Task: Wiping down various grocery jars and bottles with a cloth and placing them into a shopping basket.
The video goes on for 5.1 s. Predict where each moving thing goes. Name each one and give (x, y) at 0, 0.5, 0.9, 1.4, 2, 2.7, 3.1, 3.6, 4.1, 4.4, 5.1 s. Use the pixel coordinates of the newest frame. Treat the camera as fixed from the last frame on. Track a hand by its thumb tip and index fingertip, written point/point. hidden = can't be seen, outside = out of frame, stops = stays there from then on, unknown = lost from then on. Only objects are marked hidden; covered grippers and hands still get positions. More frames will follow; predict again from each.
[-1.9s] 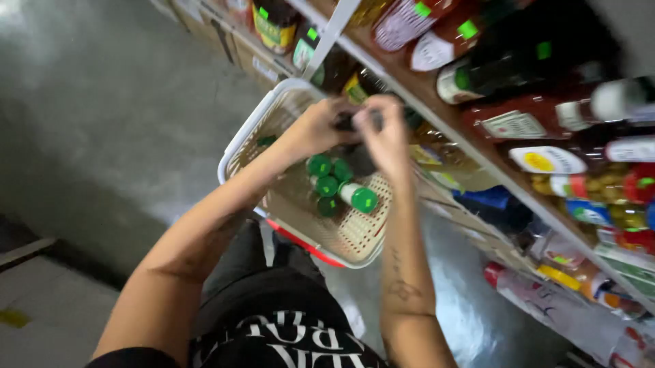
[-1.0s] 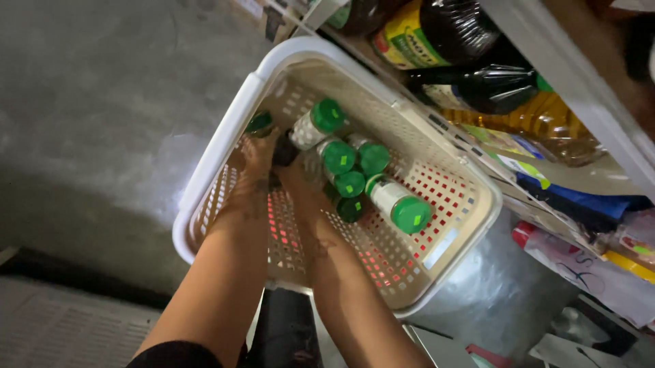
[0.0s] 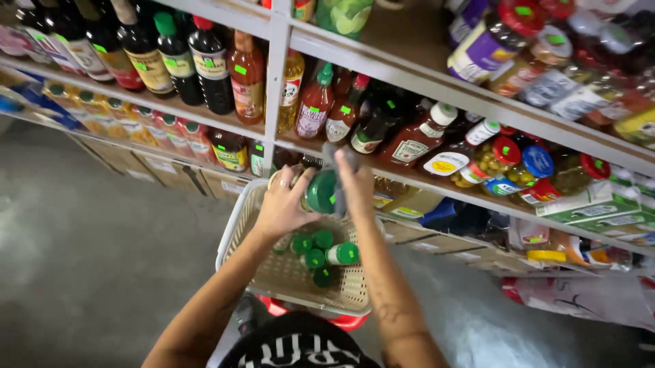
grey cloth: (339, 169) (344, 151) (350, 162) (367, 194) (333, 186) (364, 158) (367, 205) (388, 153) (403, 166) (373, 155) (374, 182)
green-lidded parmesan jar: (310, 191) (326, 156) (341, 151) (360, 166) (355, 159) (346, 184) (348, 162) (361, 184) (361, 181) (367, 193) (341, 162)
left hand: (318, 212)/(308, 167) (329, 150)/(326, 136) (335, 139)/(332, 129) (357, 148)/(343, 133) (346, 144)/(350, 137) (336, 144)/(344, 136) (298, 120)/(350, 130) (345, 147)/(354, 132) (357, 194)/(351, 146) (365, 206)/(360, 151) (312, 131)/(345, 130)
right hand: (342, 155)/(339, 157) (354, 163)/(369, 130) (343, 174)/(370, 141) (365, 171)/(371, 154) (358, 168)/(379, 138) (382, 140)/(382, 117) (372, 181)/(397, 162) (400, 125)/(404, 107) (424, 160)/(408, 149) (385, 133)/(371, 137) (372, 143)/(349, 137)

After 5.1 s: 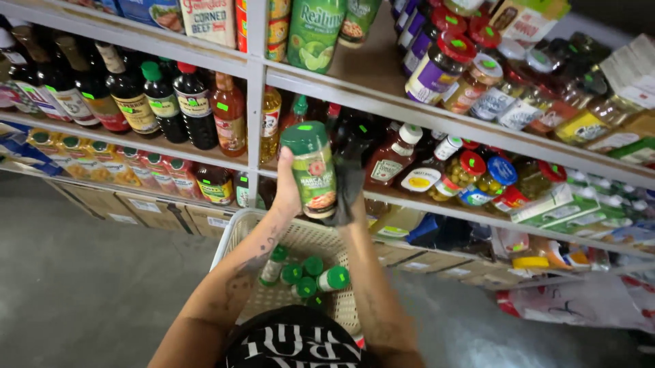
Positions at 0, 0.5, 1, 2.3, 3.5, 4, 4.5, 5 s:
grey cloth: (348, 189) (344, 174) (353, 154) (339, 187) (347, 199) (356, 175) (326, 163) (328, 194)
green-lidded parmesan jar: (312, 171) (307, 164) (325, 174) (319, 167) (322, 175) (330, 173) (318, 189) (304, 157)
left hand: (289, 151)/(317, 148) (265, 142)/(306, 140) (305, 147)/(319, 150) (324, 157)/(308, 141) (340, 182)/(320, 144) (348, 192)/(328, 153) (307, 143)/(319, 153) (263, 144)/(297, 142)
right hand: (342, 156)/(321, 153) (367, 164)/(355, 160) (350, 144)/(337, 148) (333, 173)/(335, 165) (354, 182)/(354, 174) (350, 141)/(339, 142) (345, 155)/(355, 126) (337, 190)/(351, 166)

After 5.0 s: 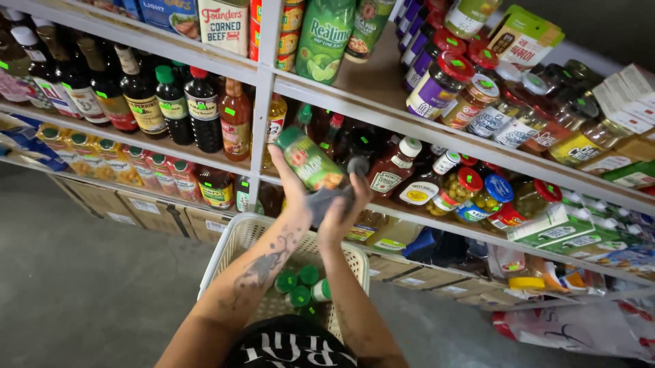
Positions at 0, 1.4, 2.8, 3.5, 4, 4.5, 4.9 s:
grey cloth: (333, 199) (322, 189) (350, 186) (359, 175) (326, 196) (350, 204) (350, 206)
green-lidded parmesan jar: (310, 164) (294, 167) (323, 187) (327, 180) (329, 176) (333, 160) (322, 168)
left hand: (271, 149)/(303, 148) (257, 160)/(295, 154) (318, 163)/(321, 152) (318, 164)/(325, 153) (326, 166)/(323, 153) (334, 161)/(321, 145) (301, 159)/(324, 148)
right hand: (341, 196)/(355, 174) (334, 193)/(344, 173) (355, 166)/(349, 152) (363, 159)/(359, 144) (352, 170)/(355, 154) (351, 178)/(341, 165) (361, 177)/(342, 170)

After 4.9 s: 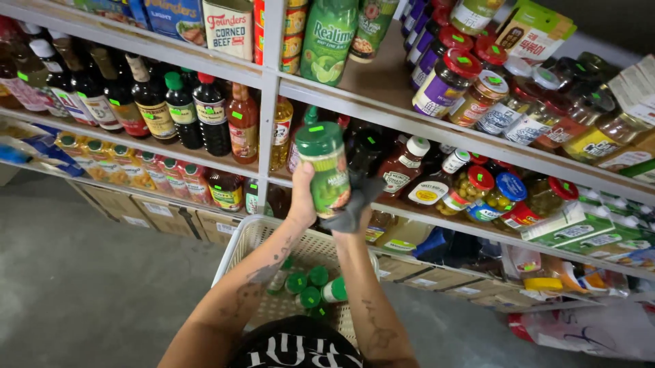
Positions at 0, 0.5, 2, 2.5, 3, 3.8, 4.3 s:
grey cloth: (354, 206) (354, 199) (380, 109) (376, 109) (378, 109) (376, 107) (375, 104)
green-lidded parmesan jar: (325, 170) (316, 157) (370, 14) (368, 13) stops
left hand: (304, 161)/(327, 149) (286, 147)/(316, 139) (368, 64)/(348, 48) (362, 71)/(349, 58) (363, 70)/(352, 72) stops
right hand: (366, 178)/(346, 170) (370, 179)/(376, 164) (377, 66)/(383, 53) (358, 66)/(398, 18) (358, 69)/(395, 25) (356, 65)/(397, 16) (360, 63)/(393, 17)

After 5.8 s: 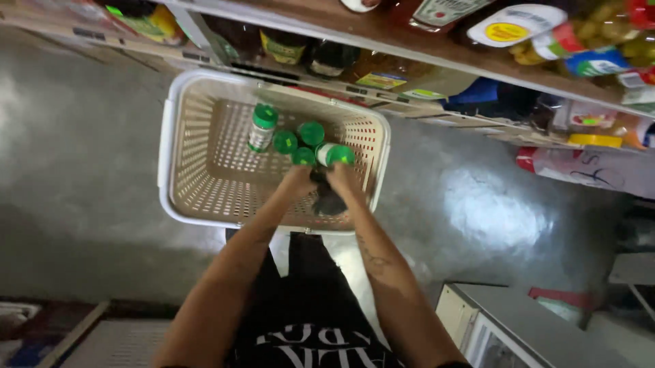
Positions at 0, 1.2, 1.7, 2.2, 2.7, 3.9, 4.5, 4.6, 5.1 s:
grey cloth: (329, 200) (336, 230) (376, 158) (415, 217) (415, 181) (289, 227) (391, 146) (515, 42) (447, 137)
green-lidded parmesan jar: (319, 179) (315, 192) (356, 129) (438, 26) (442, 65) (256, 59) (398, 30) (406, 75) (486, 112)
left hand: (318, 182)/(313, 173) (308, 216)/(316, 163) (375, 170)/(393, 100) (431, 4)/outside (428, 31)/outside (133, 37)/(302, 22) (327, 18)/outside (364, 41)/(379, 17) (511, 196)/(434, 8)
right hand: (325, 166)/(330, 159) (312, 210)/(323, 165) (376, 157)/(400, 107) (372, 201)/(483, 143) (476, 166)/(567, 52) (324, 243)/(393, 157) (478, 68)/outside outside outside

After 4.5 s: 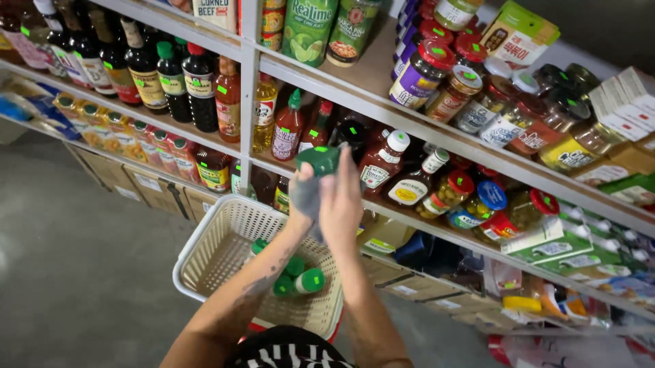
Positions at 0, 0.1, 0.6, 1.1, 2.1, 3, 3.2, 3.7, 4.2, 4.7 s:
grey cloth: (308, 199) (356, 183) (337, 213) (352, 184) (343, 197) (288, 193) (318, 181) (327, 188) (298, 197) (313, 184)
green-lidded parmesan jar: (319, 174) (325, 192) (331, 186) (317, 184) (309, 169) (299, 154) (309, 163) (316, 158) (292, 144) (312, 163)
left hand: (297, 165)/(319, 163) (307, 173)/(319, 174) (334, 206)/(321, 164) (299, 174)/(315, 158) (295, 158)/(314, 146) (281, 147)/(305, 150) (299, 155)/(310, 153) (308, 151)/(309, 144) (254, 131)/(295, 131) (299, 152)/(315, 152)
right hand: (329, 176)/(343, 153) (354, 165)/(350, 154) (348, 166)/(335, 158) (346, 170)/(337, 157) (330, 168)/(327, 158) (295, 198)/(303, 173) (317, 159)/(337, 136) (331, 173)/(350, 154) (315, 177)/(322, 165) (322, 154)/(339, 133)

